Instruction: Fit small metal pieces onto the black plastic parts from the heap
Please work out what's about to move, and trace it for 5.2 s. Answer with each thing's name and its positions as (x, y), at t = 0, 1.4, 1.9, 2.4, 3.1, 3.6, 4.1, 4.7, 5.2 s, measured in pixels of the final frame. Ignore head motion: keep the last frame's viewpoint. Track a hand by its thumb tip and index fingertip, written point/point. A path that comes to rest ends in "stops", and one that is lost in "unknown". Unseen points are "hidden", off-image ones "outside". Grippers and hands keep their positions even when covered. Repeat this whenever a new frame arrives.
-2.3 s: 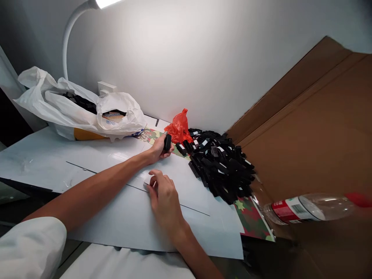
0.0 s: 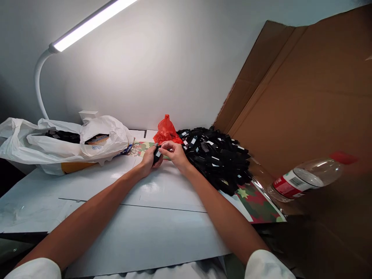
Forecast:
black plastic part: (156, 155) (151, 150) (150, 153) (151, 151) (153, 149) (162, 155) (163, 162) (164, 156) (167, 151)
left hand: (159, 143)/(159, 155) (151, 139)/(155, 146) (149, 144)/(153, 149) unknown
right hand: (157, 149)/(161, 149) (176, 136)/(173, 137) (166, 141)/(169, 137) (172, 136)/(172, 135) (165, 144)/(169, 144) (170, 146)/(174, 145) (169, 163)/(170, 162) (170, 151)/(169, 150) (169, 143)/(171, 150)

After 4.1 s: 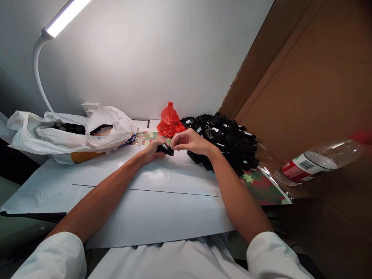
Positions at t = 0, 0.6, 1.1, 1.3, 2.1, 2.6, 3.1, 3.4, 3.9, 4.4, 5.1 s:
black plastic part: (166, 150) (166, 143) (170, 139) (170, 139) (167, 138) (164, 137) (166, 137) (163, 135) (167, 138) stops
left hand: (167, 145)/(168, 149) (169, 138)/(164, 144) (172, 137)/(168, 141) (172, 138)/(170, 141) (174, 135)/(170, 140) (173, 135)/(166, 138) (174, 135)/(164, 137) (172, 131)/(165, 133) (173, 134)/(166, 139) (175, 138)/(168, 139) (175, 139)/(164, 139)
right hand: (172, 149)/(173, 149) (172, 138)/(172, 138) (172, 130)/(174, 138) (171, 131)/(173, 138) (170, 130)/(166, 135) (168, 130)/(165, 139) (168, 128)/(168, 139) (175, 123)/(173, 134) (172, 127)/(180, 141) (172, 131)/(182, 142) (174, 129)/(180, 144)

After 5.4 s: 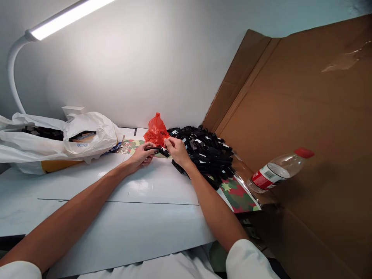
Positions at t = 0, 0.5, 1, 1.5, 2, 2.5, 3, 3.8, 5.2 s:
black plastic part: (156, 150) (154, 169) (158, 174) (157, 169) (158, 157) (157, 166) (156, 161) (161, 154) (158, 157)
left hand: (160, 151)/(154, 149) (156, 167)/(152, 168) (159, 173)/(158, 173) (160, 167)/(156, 169) (159, 155)/(151, 161) (159, 161)/(155, 162) (159, 157)/(154, 163) (166, 152)/(164, 162) (163, 152)/(157, 163)
right hand: (164, 137)/(166, 147) (146, 142)/(148, 142) (139, 157)/(138, 157) (150, 149)/(152, 145) (164, 152)/(167, 152) (162, 167)/(165, 166) (162, 165)/(160, 160) (161, 156)/(161, 153) (161, 145)/(172, 158)

